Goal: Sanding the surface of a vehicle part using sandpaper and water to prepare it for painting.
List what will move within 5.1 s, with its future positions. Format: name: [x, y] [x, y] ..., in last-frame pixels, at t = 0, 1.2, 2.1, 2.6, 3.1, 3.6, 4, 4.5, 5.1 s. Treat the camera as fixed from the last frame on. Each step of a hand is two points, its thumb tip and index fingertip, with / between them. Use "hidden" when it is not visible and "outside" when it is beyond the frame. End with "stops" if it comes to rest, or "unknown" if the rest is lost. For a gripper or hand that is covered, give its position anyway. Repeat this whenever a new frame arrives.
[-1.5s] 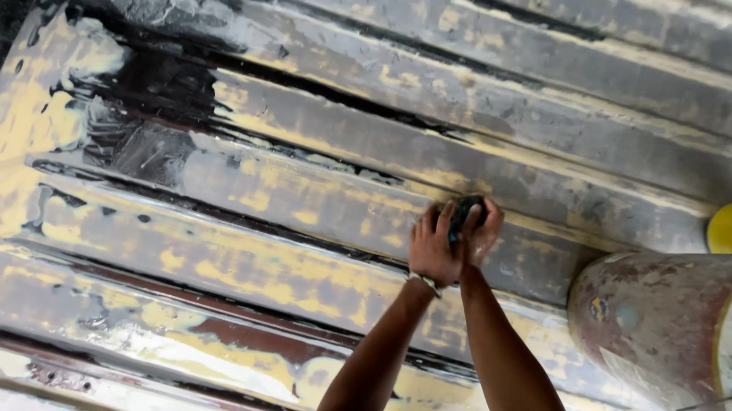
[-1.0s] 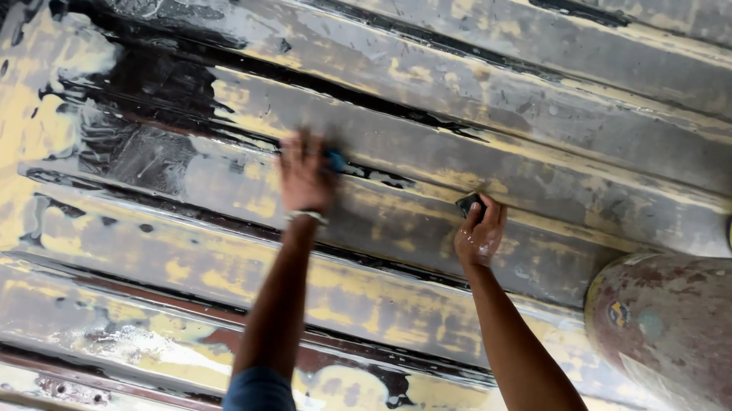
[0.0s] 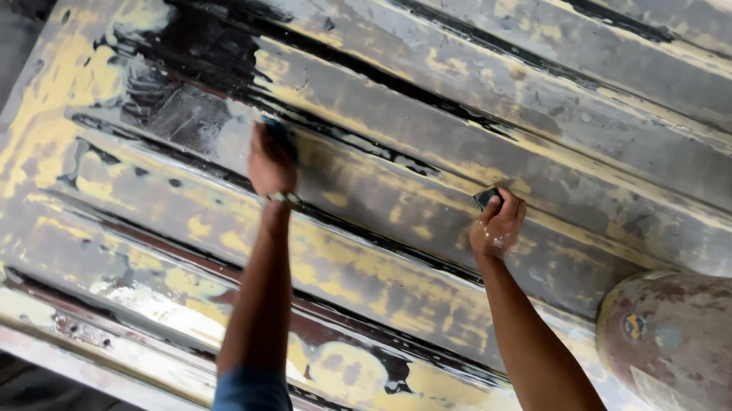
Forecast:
blue cloth rag: [278, 137] [426, 238] [366, 242] [440, 275] [390, 256] [232, 235] [427, 322] [318, 308] [186, 292]
dark folded sandpaper: [487, 199] [481, 194] [487, 199] [471, 248] [467, 242] [472, 246] [450, 306] [442, 310] [437, 314]
left hand: [280, 136]/[258, 120] [419, 256]/[416, 226] [363, 264]/[357, 233] [442, 306]/[448, 273] [389, 285]/[388, 249] [249, 254]/[232, 228] [434, 358]/[429, 324] [339, 312]/[326, 290] [208, 300]/[183, 287]
right hand: [497, 196]/[500, 188] [490, 194]/[495, 187] [496, 198]/[499, 190] [478, 243]/[480, 234] [472, 242]/[472, 232] [475, 243]/[477, 235] [453, 306]/[454, 293] [447, 308]/[447, 296] [441, 312]/[439, 299]

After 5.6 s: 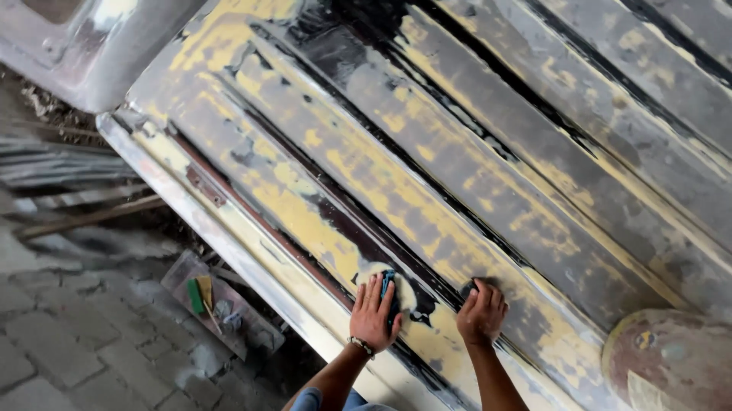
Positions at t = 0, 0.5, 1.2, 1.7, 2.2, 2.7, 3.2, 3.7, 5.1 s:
blue cloth rag: [388, 287] [384, 295] outside outside outside outside outside outside outside
dark folded sandpaper: [474, 288] [474, 298] outside hidden hidden hidden outside outside hidden
white plastic water bucket: [672, 365] [672, 365] [672, 365] [672, 365] [672, 365] [672, 365] [672, 365] [672, 365] outside
left hand: [399, 314]/[390, 281] [391, 319]/[388, 290] outside [658, 410]/[666, 392] outside outside outside outside outside/[699, 403]
right hand: [474, 289]/[477, 280] [471, 301]/[475, 292] outside outside outside outside outside outside outside/[609, 408]

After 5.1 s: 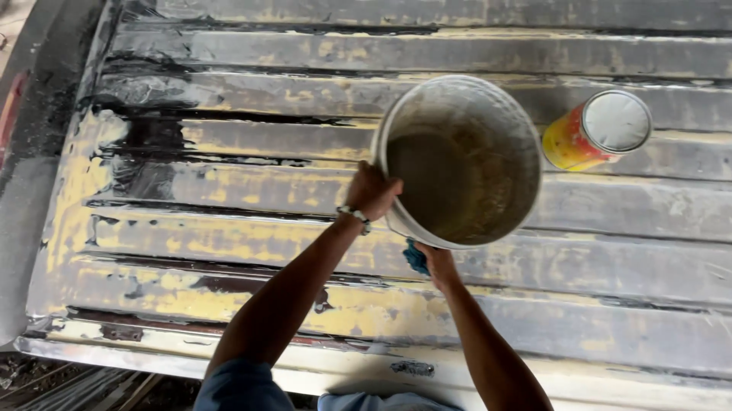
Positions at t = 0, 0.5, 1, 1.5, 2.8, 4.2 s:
blue cloth rag: [415, 258] [303, 240] [327, 225] [349, 228] [371, 252] [290, 242]
dark folded sandpaper: hidden hidden hidden [367, 234] [435, 246] [366, 243]
white plastic water bucket: [457, 163] [214, 155] [226, 185] stops
left hand: [394, 196]/[390, 191] [171, 190]/[177, 198] [283, 229]/[265, 199] [336, 220]/[338, 217] [374, 251]/[372, 240] [281, 245]/[267, 231]
right hand: [417, 242]/[416, 238] [294, 239]/[303, 236] [325, 211]/[325, 214] [377, 223]/[366, 221] [437, 241]/[437, 240] [372, 247]/[369, 240]

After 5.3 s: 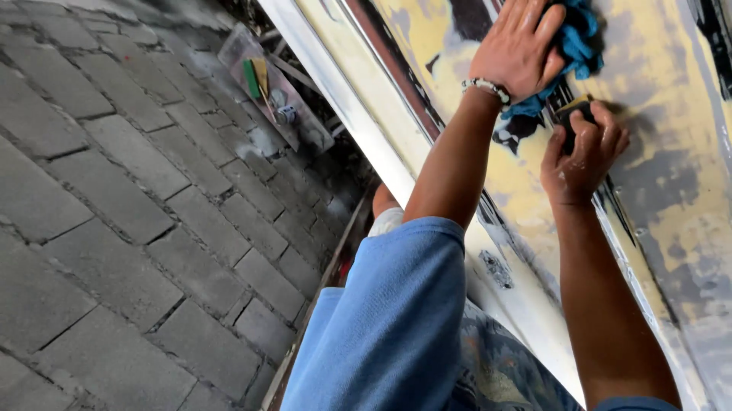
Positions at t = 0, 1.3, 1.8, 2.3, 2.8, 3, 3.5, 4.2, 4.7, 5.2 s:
blue cloth rag: [572, 46] [566, 43] [548, 45] [552, 58] [551, 56] [552, 51] [563, 51] [560, 76] [661, 50] [655, 58]
dark folded sandpaper: [575, 120] [575, 153] [585, 143] [578, 109] [578, 113] [587, 140] [598, 171] [604, 126] [709, 106] outside
left hand: [559, 52]/[563, 9] [544, 57]/[559, 3] [538, 52]/[568, 19] [534, 63]/[562, 21] [537, 61]/[566, 19] [538, 59]/[567, 20] [550, 54]/[575, 16] [565, 77]/[579, 36] [644, 67]/[703, 14] [639, 69]/[698, 14]
right hand: [563, 129]/[576, 120] [569, 164]/[586, 138] [588, 156]/[588, 136] [584, 137]/[581, 106] [578, 134]/[579, 111] [587, 155]/[588, 133] [595, 194]/[605, 168] [584, 146]/[601, 120] [705, 102]/[704, 95] [716, 78]/outside

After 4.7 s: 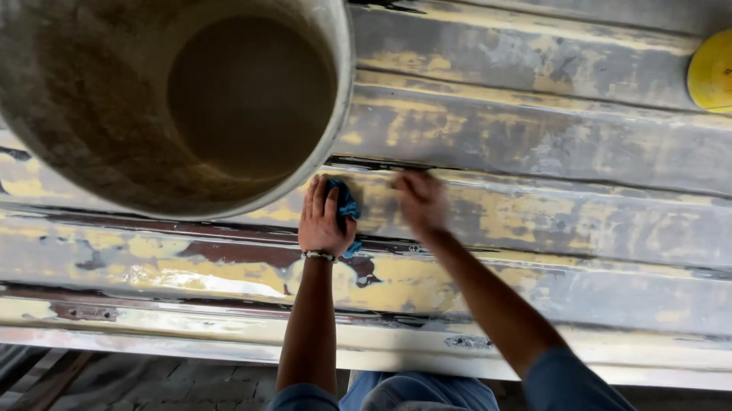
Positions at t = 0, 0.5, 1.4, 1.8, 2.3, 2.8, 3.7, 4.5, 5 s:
blue cloth rag: [343, 210] [347, 212] [345, 211] [344, 210] [343, 211] [336, 205] [331, 200] stops
dark folded sandpaper: [404, 180] [374, 176] [384, 164] [407, 171] [473, 187] [523, 171] [516, 160] [428, 157] [412, 161]
left hand: [348, 219]/[337, 188] [349, 219]/[337, 187] [345, 221]/[334, 190] [344, 221]/[333, 189] [343, 218]/[334, 187] [337, 211]/[327, 180] [335, 208]/[330, 171] [334, 205]/[331, 168] [336, 202]/[328, 163]
right hand: [399, 183]/[396, 178] [380, 187]/[367, 171] [380, 177]/[372, 166] [411, 186]/[400, 171] [471, 196]/[465, 180] [511, 184]/[517, 167] [504, 162]/[506, 152] [427, 167]/[418, 149] [410, 161]/[412, 145]

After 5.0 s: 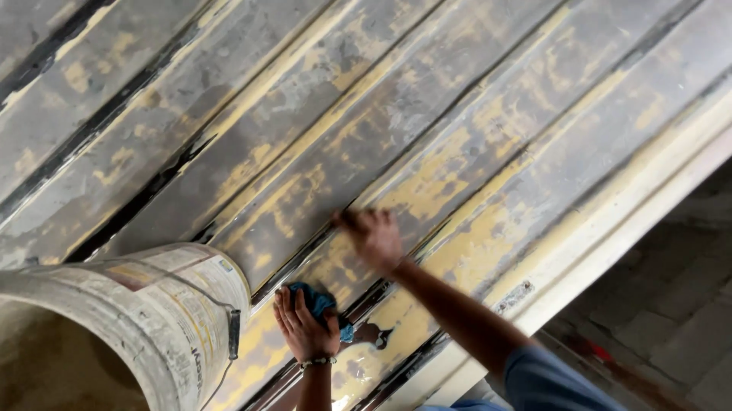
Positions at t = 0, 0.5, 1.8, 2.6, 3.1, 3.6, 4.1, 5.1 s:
blue cloth rag: [319, 307] [315, 299] [325, 294] [329, 292] [332, 288] [329, 288] [329, 287] [335, 291]
dark folded sandpaper: [348, 219] [315, 268] [410, 235] [429, 213] [406, 242] [409, 214] [378, 254] [413, 208]
left hand: [329, 309]/[295, 286] [322, 302]/[294, 278] [332, 300]/[320, 274] [345, 300]/[322, 271] [342, 292]/[321, 266] [341, 291]/[319, 265] [341, 295]/[321, 270] [341, 291]/[332, 273]
right hand: [347, 221]/[336, 208] [321, 281]/[306, 261] [401, 244]/[402, 224] [427, 224]/[429, 199] [396, 253]/[405, 229] [402, 220]/[417, 203] [367, 266]/[382, 243] [403, 214]/[421, 201]

